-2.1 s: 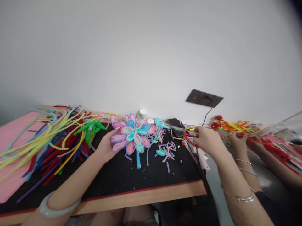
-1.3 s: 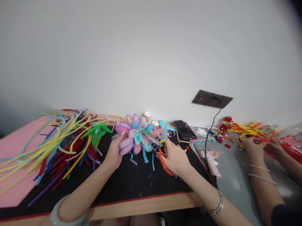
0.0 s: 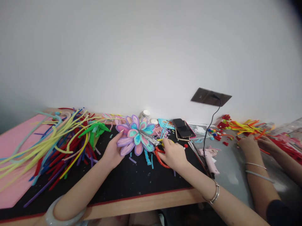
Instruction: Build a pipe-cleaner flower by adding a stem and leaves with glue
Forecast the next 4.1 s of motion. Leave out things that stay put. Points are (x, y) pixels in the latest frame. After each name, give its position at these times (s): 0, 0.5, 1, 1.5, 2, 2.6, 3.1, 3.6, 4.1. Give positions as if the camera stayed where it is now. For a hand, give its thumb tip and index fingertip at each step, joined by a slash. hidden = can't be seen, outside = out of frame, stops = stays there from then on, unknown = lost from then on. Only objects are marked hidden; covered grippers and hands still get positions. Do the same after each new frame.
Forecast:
pastel pipe-cleaner flower: (137, 135) (138, 136) (138, 136) (138, 137) (139, 137) (139, 138) (140, 139) (143, 146) (142, 149)
scissors with red and yellow handles: (156, 143) (157, 143) (158, 144) (158, 144) (159, 144) (159, 144) (169, 139) (164, 142) hidden
left hand: (124, 132)/(127, 133) (126, 133)/(129, 134) (127, 133)/(129, 135) (127, 134)/(129, 134) (128, 134)/(130, 135) (128, 135)/(131, 136) (128, 134)/(130, 137) (132, 137)/(132, 141) (133, 138)/(134, 141)
right hand: (157, 150)/(164, 146) (157, 150)/(164, 144) (159, 150)/(164, 144) (160, 149)/(164, 145) (159, 151)/(165, 144) (160, 150)/(165, 145) (170, 140)/(175, 142) (162, 135)/(161, 136) (148, 139)/(144, 140)

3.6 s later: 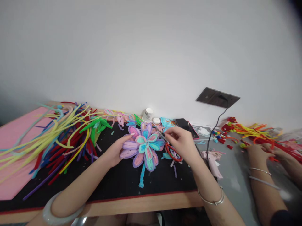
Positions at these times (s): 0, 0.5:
right hand: (166, 135)/(164, 136) (150, 138)/(146, 139)

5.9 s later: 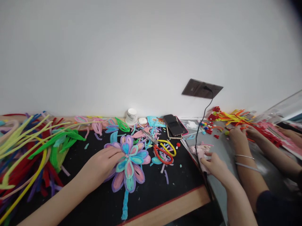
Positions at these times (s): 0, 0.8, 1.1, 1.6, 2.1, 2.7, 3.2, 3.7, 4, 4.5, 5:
pink hot glue gun: (202, 154) (209, 151) (225, 146) (155, 158) (147, 153) (145, 152) (147, 152) stops
right hand: (201, 157)/(205, 155) (203, 156)/(214, 154) (212, 154)/(219, 151) (154, 167)/(159, 172) (144, 160)/(153, 167) (143, 160)/(151, 167) (144, 160)/(154, 165) (143, 161)/(154, 165) (144, 161)/(155, 167) stops

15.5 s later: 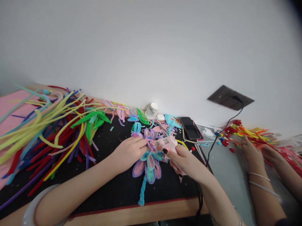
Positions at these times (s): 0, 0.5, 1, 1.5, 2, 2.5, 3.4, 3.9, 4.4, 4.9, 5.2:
pink hot glue gun: (168, 145) (168, 146) (168, 146) (170, 146) (169, 146) (169, 146) (171, 146) (169, 149) (169, 149) (171, 149) (171, 150)
right hand: (165, 152)/(172, 160) (165, 152)/(173, 160) (167, 152)/(174, 161) (167, 153)/(174, 161) (166, 153)/(173, 162) (166, 153)/(173, 162) (167, 151)/(176, 160) (167, 157)/(175, 164) (167, 156)/(174, 164) (168, 156)/(177, 167) (169, 157)/(177, 166)

